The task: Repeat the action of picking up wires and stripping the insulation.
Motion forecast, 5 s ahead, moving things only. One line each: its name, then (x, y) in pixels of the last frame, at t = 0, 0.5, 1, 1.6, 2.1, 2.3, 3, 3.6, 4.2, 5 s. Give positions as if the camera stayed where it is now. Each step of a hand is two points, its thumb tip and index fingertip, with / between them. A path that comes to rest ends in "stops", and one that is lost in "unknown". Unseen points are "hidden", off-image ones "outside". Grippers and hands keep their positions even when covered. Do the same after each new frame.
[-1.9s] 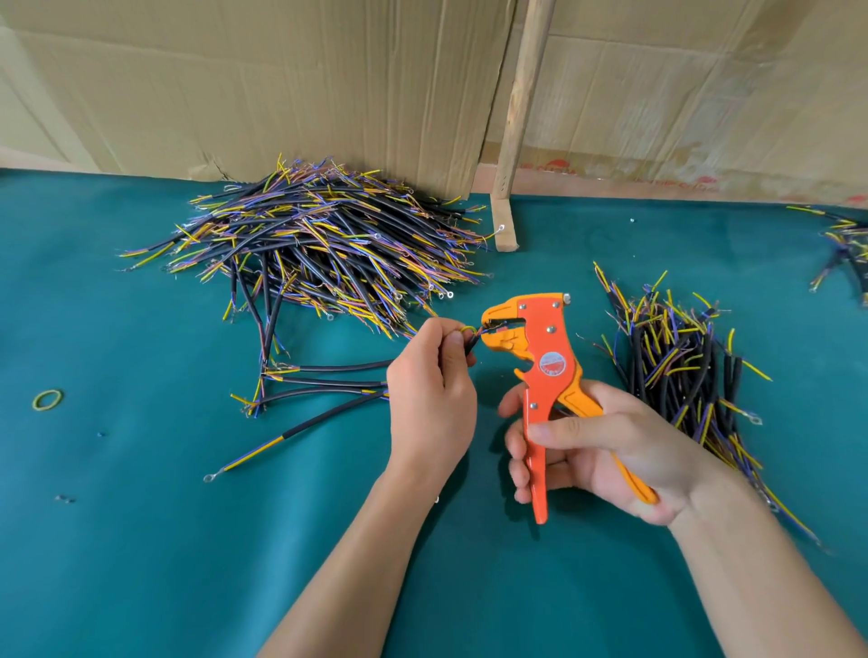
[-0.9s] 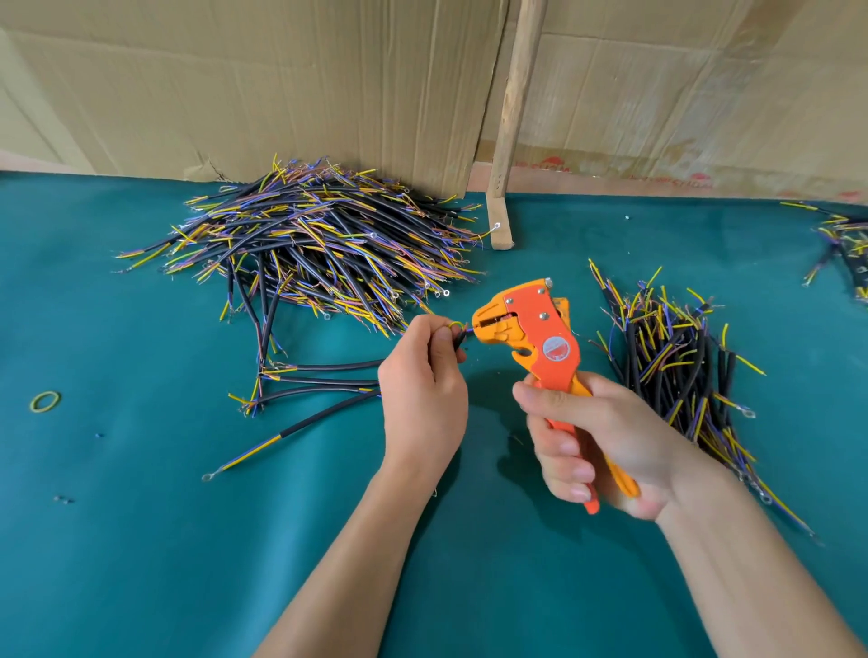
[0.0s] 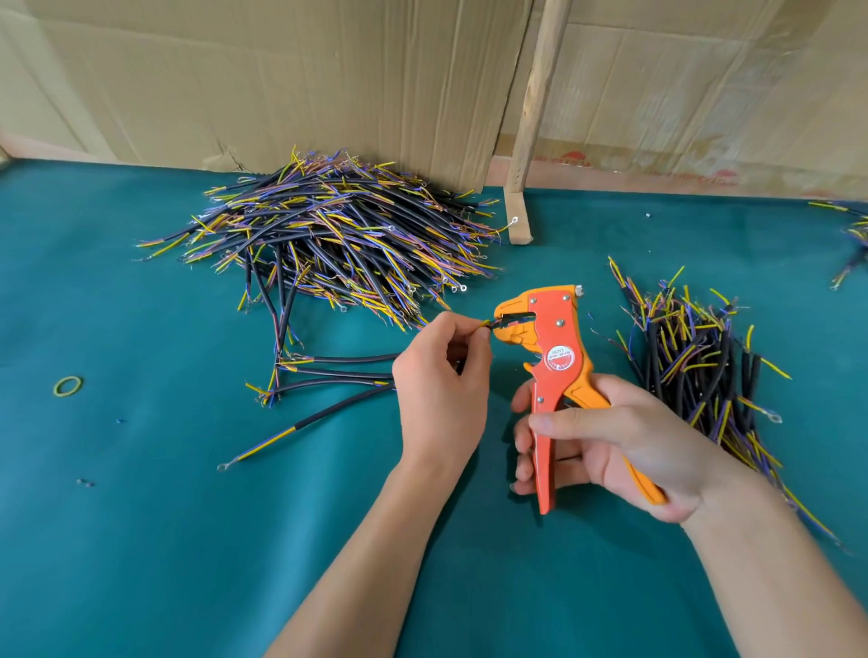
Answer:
orange wire stripper: (559, 369) (556, 368) (562, 369) (581, 364) (591, 352) (576, 359) (679, 320) (656, 332) (643, 325) (618, 325)
black sleeved wire with ring terminal: hidden hidden hidden hidden hidden hidden hidden hidden (550, 296) (547, 366)
left hand: (476, 332)/(482, 342) (477, 340)/(485, 342) (480, 344)/(489, 343) (487, 348)/(497, 346) (478, 335)/(485, 344) (476, 332)/(485, 341) (610, 317)/(620, 296) (380, 235)/(407, 227) (530, 302)/(555, 289) (535, 328)/(532, 321)
right hand: (527, 429)/(512, 414) (519, 423)/(511, 413) (524, 420)/(520, 418) (530, 390)/(565, 411) (553, 390)/(531, 384) (546, 398)/(523, 391) (643, 352)/(563, 325) (609, 353)/(596, 332) (609, 354)/(571, 334) (593, 361)/(535, 337)

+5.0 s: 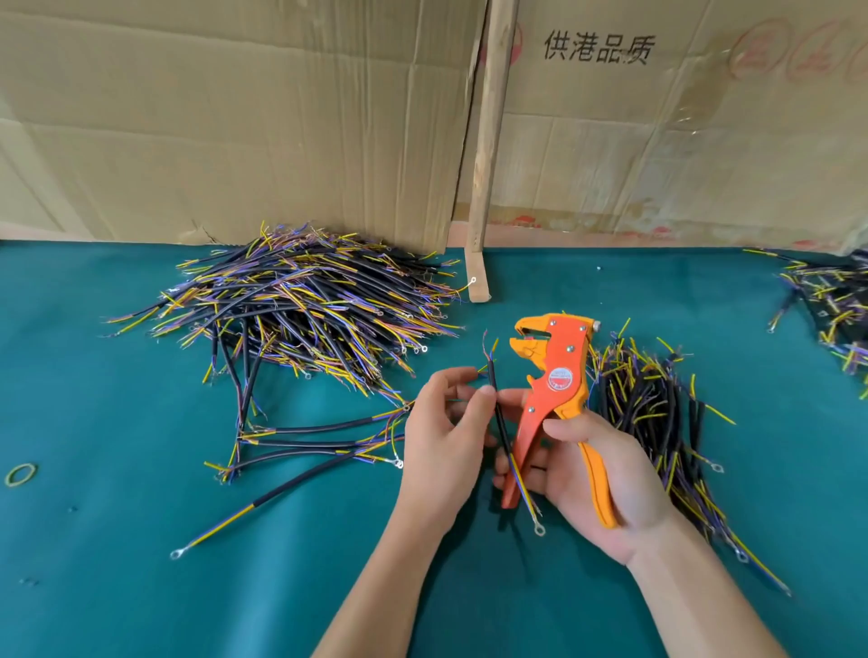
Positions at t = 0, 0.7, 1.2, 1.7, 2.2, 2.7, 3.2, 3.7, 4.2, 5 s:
orange wire stripper: (559, 388) (546, 394) (528, 412) (528, 417) (537, 426) (533, 427) (535, 425) stops
black sleeved wire with ring terminal: (502, 427) (460, 437) (435, 412) (443, 410) stops
left hand: (487, 392)/(486, 383) (457, 373)/(460, 345) (451, 381)/(466, 378) (463, 388)/(461, 369) (459, 390)/(458, 388) (456, 398)/(465, 392) (460, 397)/(444, 363) (460, 398)/(450, 368) stops
right hand: (536, 426)/(488, 400) (518, 430)/(484, 408) (507, 450)/(472, 428) (509, 461)/(473, 442) (520, 479)/(490, 457) (516, 480)/(488, 463) (512, 471)/(494, 457) (504, 463)/(496, 455) (507, 473)/(494, 457) (502, 451)/(507, 452)

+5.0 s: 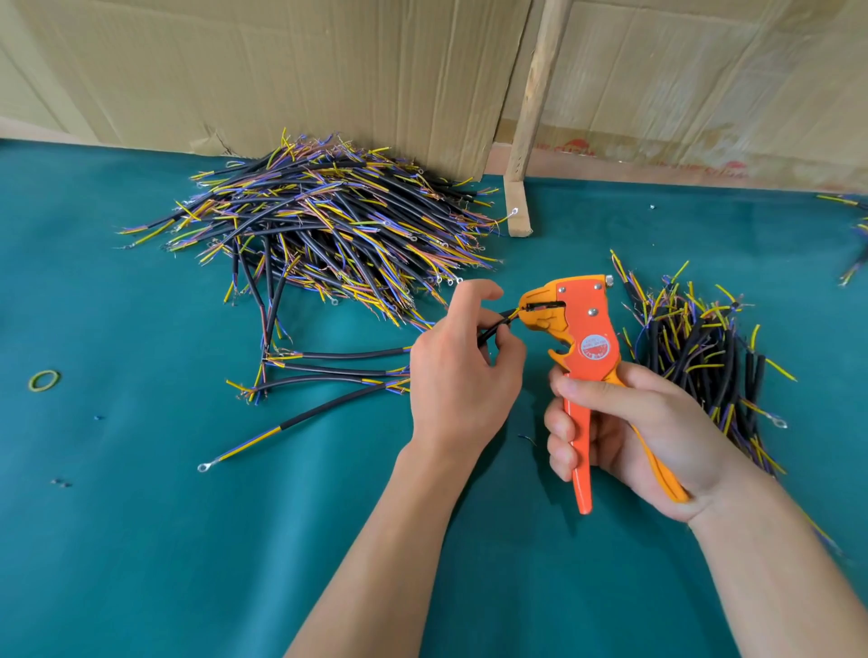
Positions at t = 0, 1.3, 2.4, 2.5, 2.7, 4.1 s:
orange wire stripper: (593, 358) (589, 353) (590, 365) (589, 365) (590, 367) (635, 335)
black sleeved wire with ring terminal: (484, 336) (479, 345) (458, 469) (458, 468) (460, 468) (468, 450)
left hand: (501, 334)/(498, 300) (493, 330)/(512, 310) (511, 330)/(503, 329) (511, 333)/(504, 332) (513, 339)/(506, 335) (504, 319)/(494, 328)
right hand: (551, 387)/(553, 390) (554, 397)/(524, 377) (564, 413)/(526, 393) (562, 419)/(530, 394) (562, 422)/(532, 399) (592, 363)/(562, 346)

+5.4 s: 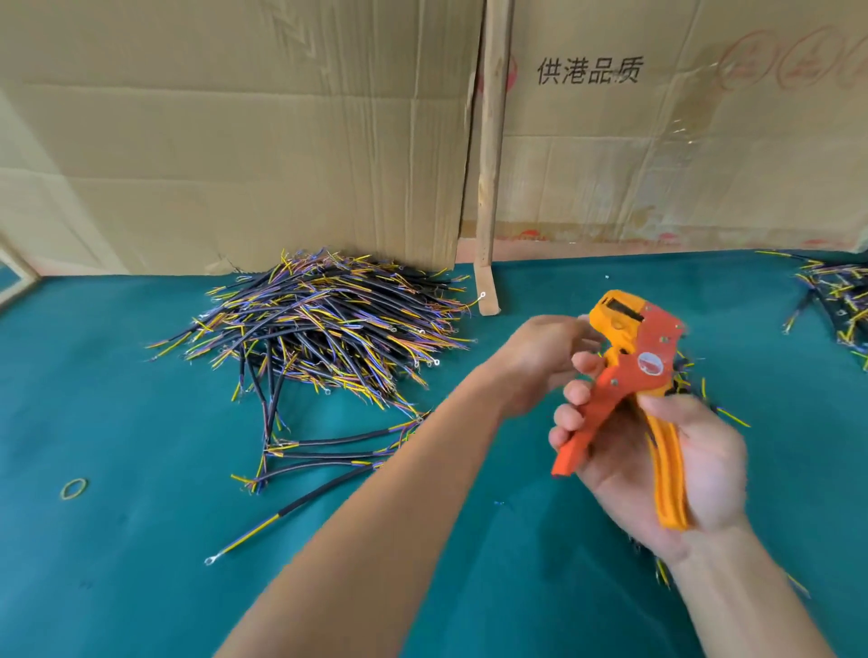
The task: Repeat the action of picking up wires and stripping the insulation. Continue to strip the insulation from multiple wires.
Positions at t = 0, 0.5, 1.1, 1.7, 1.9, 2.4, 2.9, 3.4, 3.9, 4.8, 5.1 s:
orange wire stripper: (643, 374) (596, 399) (585, 400) (582, 398) (600, 391) (579, 395) (594, 388) (611, 386) (742, 377) (638, 379) (577, 397)
black sleeved wire with ring terminal: hidden hidden hidden (470, 336) (503, 475) (488, 495) (482, 494) (483, 492) (577, 410) (515, 475) (474, 495)
left hand: (594, 333)/(603, 353) (403, 312)/(404, 300) (394, 310)/(404, 303) (457, 344)/(455, 343) (509, 439)/(508, 440) (503, 451)/(517, 428) (496, 446)/(508, 426) (504, 441)/(509, 424) (518, 468)/(526, 460) (510, 438)/(522, 415) (484, 421)/(496, 423)
right hand: (618, 385)/(556, 356) (563, 415)/(534, 392) (550, 421)/(523, 398) (554, 418)/(518, 399) (583, 405)/(539, 387) (565, 418)/(517, 397) (570, 413)/(527, 384) (577, 409)/(542, 386) (721, 369)/(697, 352) (628, 385)/(582, 374) (554, 414)/(518, 399)

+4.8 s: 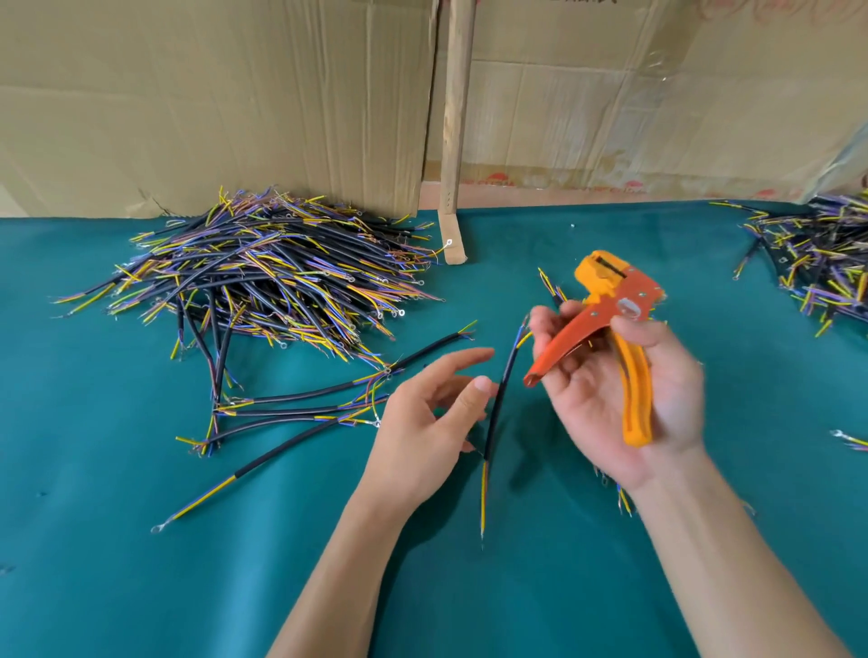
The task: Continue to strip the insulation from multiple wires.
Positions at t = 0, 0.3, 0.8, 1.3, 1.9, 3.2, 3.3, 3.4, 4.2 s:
orange wire stripper: (620, 315) (557, 335) (544, 343) (539, 343) (556, 339) (511, 374) stops
black sleeved wire with ring terminal: (494, 418) (449, 442) (428, 440) (440, 457) (425, 447) (414, 452) (413, 454) stops
left hand: (486, 383)/(497, 360) (457, 368)/(470, 369) (461, 372)/(461, 356) (465, 369)/(467, 369) (471, 383)/(483, 366) (442, 356)/(437, 352) stops
right hand: (610, 321)/(563, 312) (535, 354)/(496, 341) (514, 365)/(479, 352) (504, 381)/(470, 354) (544, 370)/(480, 345) (487, 413)/(453, 410) (489, 402)/(452, 411) (486, 402)/(451, 411) (482, 397)/(460, 418)

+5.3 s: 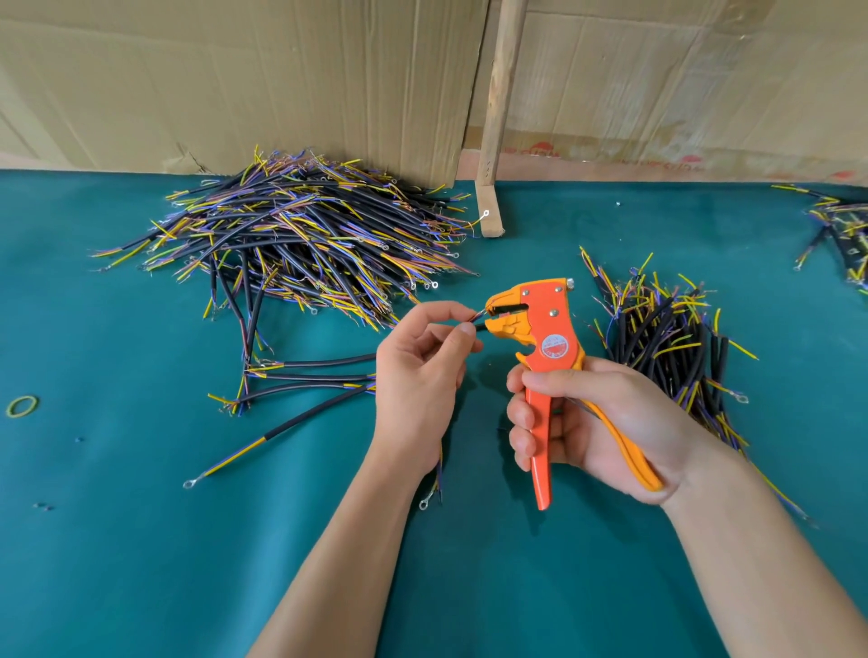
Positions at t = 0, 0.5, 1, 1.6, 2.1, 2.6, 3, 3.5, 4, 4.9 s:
orange wire stripper: (553, 357) (553, 358) (589, 334) (546, 344) (547, 356) (552, 356) (551, 355) (548, 354) (548, 353) (547, 344)
left hand: (464, 328)/(475, 320) (462, 339)/(465, 331) (465, 339)/(461, 334) (465, 338)/(462, 335) (465, 340)/(465, 336) (467, 343)/(463, 339) (466, 340)/(453, 337) (463, 337)/(449, 330) stops
right hand: (518, 384)/(506, 393) (525, 398)/(497, 392) (540, 359)/(540, 356) (527, 382)/(490, 366) (530, 416)/(508, 405) (533, 409)/(518, 402) (528, 404)/(525, 403) (521, 403)/(521, 401) (527, 403)/(516, 398) (517, 376)/(524, 377)

